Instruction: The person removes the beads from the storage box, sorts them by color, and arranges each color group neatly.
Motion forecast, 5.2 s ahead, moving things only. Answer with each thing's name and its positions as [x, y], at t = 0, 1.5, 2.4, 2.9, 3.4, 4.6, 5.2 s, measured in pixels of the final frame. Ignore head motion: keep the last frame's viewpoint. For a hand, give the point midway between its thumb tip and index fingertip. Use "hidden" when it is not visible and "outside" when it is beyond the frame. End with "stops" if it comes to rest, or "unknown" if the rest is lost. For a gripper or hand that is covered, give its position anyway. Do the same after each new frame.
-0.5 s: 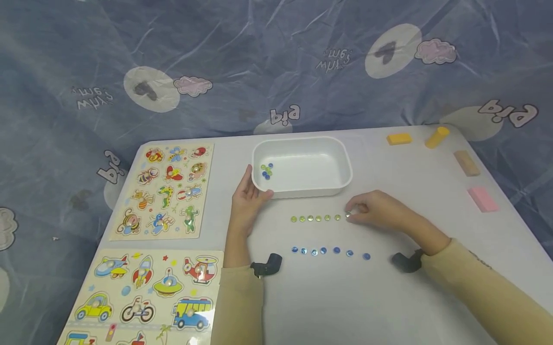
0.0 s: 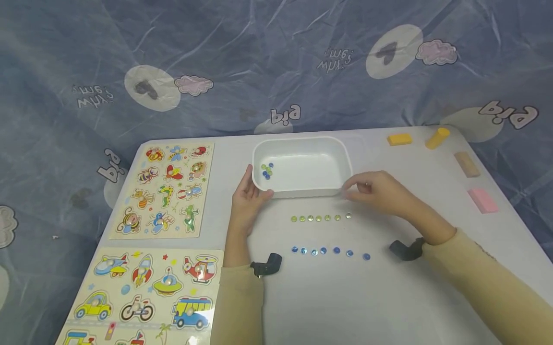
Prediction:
green glass bead: hidden hidden hidden [297, 164] [302, 209] [293, 234] [293, 234]
right hand: [350, 195] [276, 188] [280, 175] [301, 168] [307, 212] [295, 196] [291, 184]

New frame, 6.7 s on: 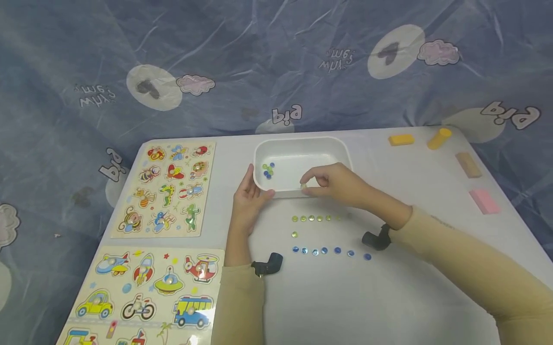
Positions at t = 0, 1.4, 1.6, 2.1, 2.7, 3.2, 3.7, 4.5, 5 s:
green glass bead: [303, 186] [305, 231] stops
blue glass bead: [265, 172] [265, 172] [265, 172] [265, 172] [265, 172] [269, 168] [273, 164] [300, 244] [297, 271]
right hand: [308, 190] [310, 212] [308, 186] [294, 182] [279, 179] [274, 180] [280, 168] [307, 248] [304, 275]

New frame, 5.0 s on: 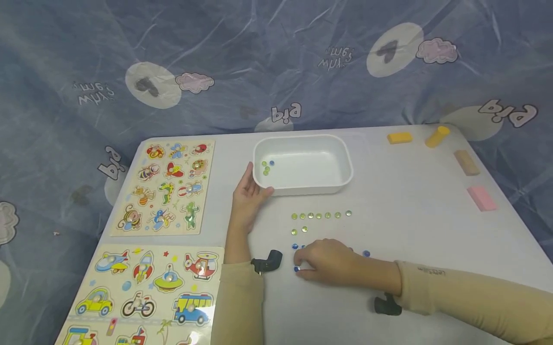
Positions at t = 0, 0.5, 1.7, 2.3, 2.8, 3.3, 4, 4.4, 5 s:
blue glass bead: hidden hidden hidden hidden hidden [277, 169] [314, 246] [314, 267] [313, 267]
right hand: [303, 272] [300, 263] [299, 185] [281, 184] [273, 186] [283, 172] [320, 249] [321, 271] [316, 247]

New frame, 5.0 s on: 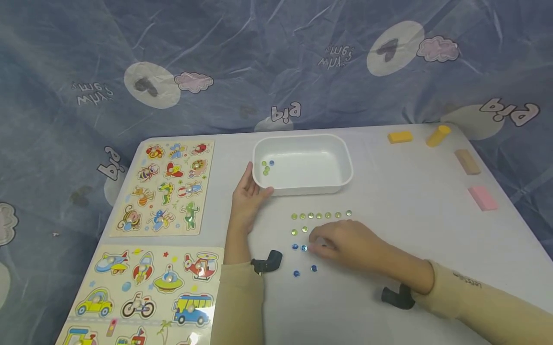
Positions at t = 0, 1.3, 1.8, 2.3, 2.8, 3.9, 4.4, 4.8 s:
green glass bead: [267, 168] [267, 168] [266, 170] [279, 171] [295, 172] [315, 230] stops
right hand: [316, 248] [278, 176] [272, 174] [273, 170] [301, 176] [322, 232] [318, 192] [311, 175]

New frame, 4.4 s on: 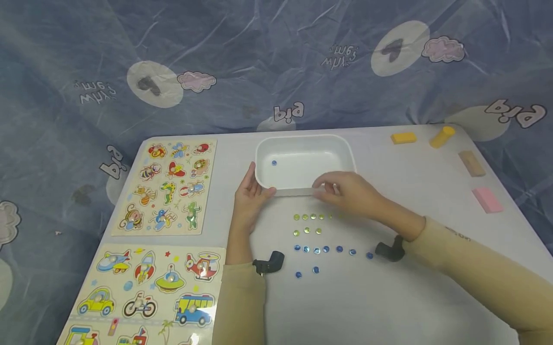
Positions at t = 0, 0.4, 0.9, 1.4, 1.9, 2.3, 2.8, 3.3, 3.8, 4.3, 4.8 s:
green glass bead: hidden hidden hidden [287, 176] [314, 175] [331, 211] [330, 231] stops
green glass bead: [265, 167] [265, 167] [265, 167] [265, 167] [265, 167] [265, 167] hidden hidden hidden hidden [281, 178]
right hand: [321, 192] [314, 176] [302, 186] [294, 177] [320, 179] [338, 214] [336, 234] [334, 220] [312, 177] [293, 184] [289, 179]

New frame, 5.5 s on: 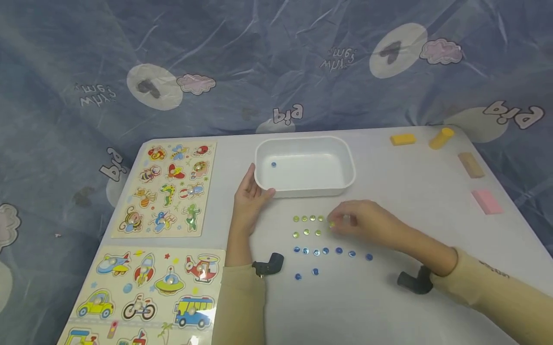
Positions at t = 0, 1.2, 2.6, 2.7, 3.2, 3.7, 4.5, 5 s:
green glass bead: [331, 224] [345, 233] [345, 233] [345, 233] [345, 233] [345, 233] hidden hidden
blue glass bead: [273, 164] [273, 164] [273, 164] [273, 164] [273, 164] [274, 163] [285, 164] [323, 220]
right hand: [337, 227] [351, 237] [300, 184] [294, 184] [278, 180] [279, 166] [290, 165] [328, 224]

